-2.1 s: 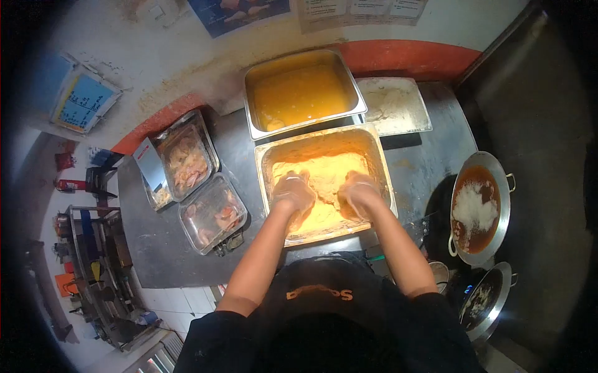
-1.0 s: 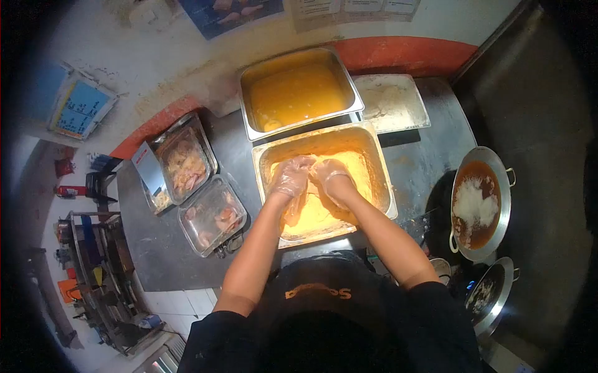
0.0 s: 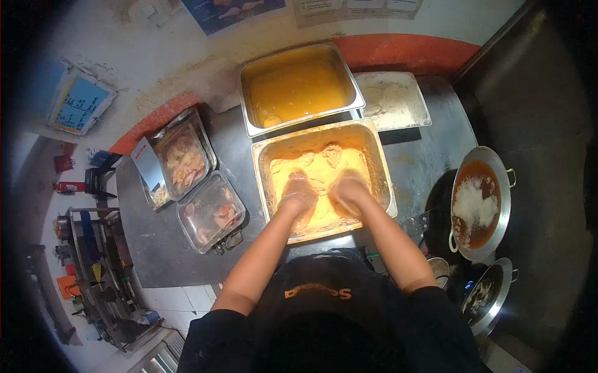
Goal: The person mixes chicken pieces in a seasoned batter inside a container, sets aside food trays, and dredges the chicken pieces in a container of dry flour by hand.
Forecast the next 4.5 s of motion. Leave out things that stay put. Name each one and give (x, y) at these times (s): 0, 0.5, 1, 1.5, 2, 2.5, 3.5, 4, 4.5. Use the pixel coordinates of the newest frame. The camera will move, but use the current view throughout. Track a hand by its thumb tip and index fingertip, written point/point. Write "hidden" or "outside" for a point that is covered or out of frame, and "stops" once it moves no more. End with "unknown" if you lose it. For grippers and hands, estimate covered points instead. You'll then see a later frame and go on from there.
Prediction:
left hand: (310, 188)/(303, 174) (310, 167)/(300, 156) (309, 190)/(295, 173) (312, 193)/(309, 185) (310, 173)/(306, 163) (309, 173)/(299, 160) (318, 174)/(314, 158) (323, 151)/(323, 149) (314, 179)/(308, 164)
right hand: (333, 190)/(338, 189) (328, 157)/(335, 156) (343, 186)/(344, 184) (325, 195)/(322, 195) (330, 184)/(330, 182) (325, 171)/(330, 164) (330, 174)/(335, 170) (329, 160)/(327, 162) (328, 188)/(327, 187)

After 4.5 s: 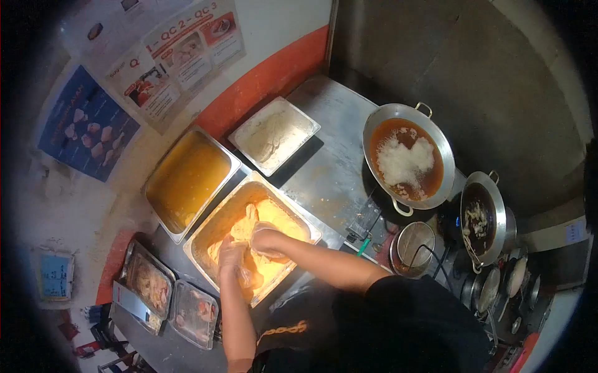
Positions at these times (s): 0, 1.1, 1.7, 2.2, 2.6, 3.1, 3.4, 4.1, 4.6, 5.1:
left hand: (244, 245)/(234, 236) (228, 248)/(220, 236) (241, 239)/(232, 230) (243, 246)/(233, 233) (235, 250)/(225, 241) (234, 247)/(228, 238) (223, 248)/(216, 239) (226, 244)/(215, 232) (241, 232)/(233, 224) (204, 278)/(191, 264)
right hand: (259, 244)/(259, 244) (246, 229)/(239, 218) (240, 230)/(241, 229) (247, 225)/(238, 218) (260, 233)/(259, 226) (251, 225)/(247, 221) (246, 238)/(246, 234) (253, 222)/(248, 218) (248, 229)/(224, 239) (239, 241)/(235, 234)

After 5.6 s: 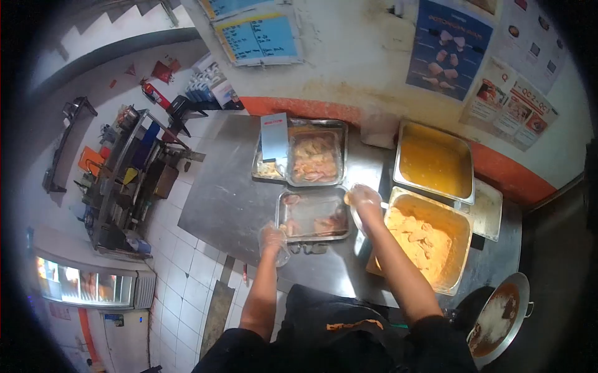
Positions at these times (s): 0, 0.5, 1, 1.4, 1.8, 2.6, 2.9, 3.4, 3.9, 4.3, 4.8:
clear plastic tray with a few raw chicken pieces: (314, 214) (262, 223) (245, 217) (236, 219) hidden hidden hidden hidden hidden hidden hidden
clear plastic tray full of raw chicken: (314, 156) (309, 157) (302, 172) (259, 205) (253, 220) (258, 221) (254, 221) stops
metal tray with crumbs, a box and a packet: (300, 151) (300, 151) (300, 151) (300, 151) (300, 151) (302, 168) stops
left hand: (283, 227)/(277, 227) (236, 238)/(229, 240) (220, 226)/(218, 224) (219, 213)/(221, 210) (211, 217)/(216, 216) (223, 211)/(223, 204) (234, 210)/(236, 199) (384, 252)/(392, 243) (401, 232)/(401, 226) (412, 222)/(410, 223) (433, 233)/(427, 234)
right hand: (352, 194)/(353, 188) (326, 169)/(326, 171) (329, 197)/(330, 198) (288, 219)/(292, 218) (280, 215)/(283, 212) (294, 215)/(299, 209) (299, 222)/(300, 211) (438, 251)/(439, 248) (433, 232)/(434, 229) (444, 238)/(443, 237) (431, 235)/(430, 238)

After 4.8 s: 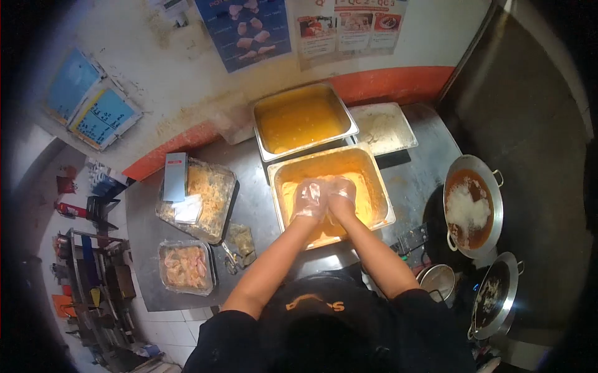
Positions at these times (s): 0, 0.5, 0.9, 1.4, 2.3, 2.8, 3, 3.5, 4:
floured chicken piece: (315, 186) (308, 188) (263, 187) (197, 228) (203, 230) stops
floured chicken piece: (332, 183) (333, 190) (297, 186) (219, 215) stops
left hand: (325, 184)/(321, 188) (316, 188)/(316, 191) (269, 197)/(266, 189) (197, 230)/(191, 227) (283, 204)/(286, 194) (305, 191)/(303, 192) (307, 189)/(304, 190) (323, 184)/(318, 187) (332, 186)/(330, 189)
right hand: (329, 185)/(330, 188) (328, 186)/(333, 188) (304, 192)/(307, 192) (222, 211)/(223, 210) (339, 189)/(344, 188) (339, 183)/(342, 182) (340, 177)/(341, 175) (338, 178)/(340, 174) (332, 181)/(335, 178)

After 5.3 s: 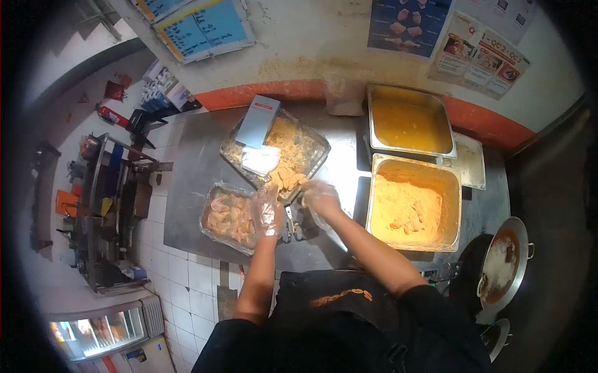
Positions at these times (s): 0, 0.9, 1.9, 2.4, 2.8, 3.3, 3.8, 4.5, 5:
floured chicken piece: hidden hidden hidden (410, 194) (410, 193) (400, 191) (278, 179) hidden hidden
floured chicken piece: hidden hidden hidden (424, 200) (425, 202) (421, 196) (302, 172) hidden hidden
left hand: (275, 203)/(274, 190) (398, 217)/(396, 214) (401, 206)/(399, 203) (415, 199)/(410, 198) (413, 200)/(409, 200) (401, 193)/(401, 181) (279, 183)/(275, 177) (405, 222)/(410, 216) (416, 223)/(414, 221)
right hand: (307, 191)/(303, 188) (417, 217)/(417, 213) (424, 193)/(425, 193) (426, 200)/(427, 202) (422, 199)/(426, 197) (420, 197)/(426, 194) (300, 167)/(305, 165) (417, 236)/(427, 234) (429, 213)/(432, 212)

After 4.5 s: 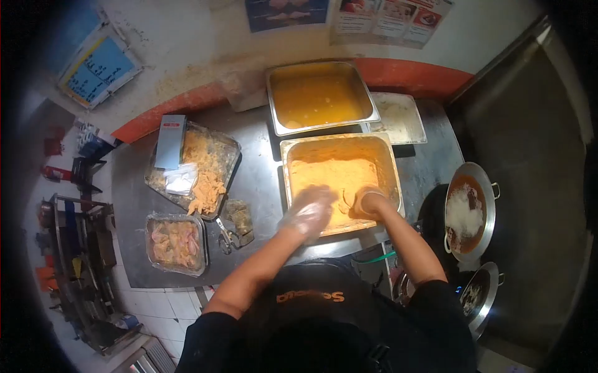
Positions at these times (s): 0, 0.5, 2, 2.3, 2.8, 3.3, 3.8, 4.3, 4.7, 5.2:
floured chicken piece: hidden hidden (335, 173) (333, 170) (323, 170) (239, 177) (194, 200) hidden hidden hidden
floured chicken piece: hidden (358, 182) (350, 173) (350, 170) (356, 176) (278, 166) (217, 188) hidden hidden hidden
left hand: (329, 206)/(334, 199) (349, 201)/(347, 198) (343, 181)/(341, 180) (338, 172)/(336, 171) (331, 178)/(330, 175) (241, 188)/(238, 180) (192, 209)/(190, 194) (285, 197)/(287, 182) (293, 195)/(291, 177) (292, 202)/(290, 198)
right hand: (354, 213)/(366, 207) (364, 185)/(367, 183) (346, 171)/(348, 174) (345, 162)/(349, 171) (355, 170)/(352, 178) (286, 162)/(287, 162) (222, 179)/(220, 178) (335, 184)/(300, 185) (400, 181)/(384, 177) (418, 160)/(413, 159)

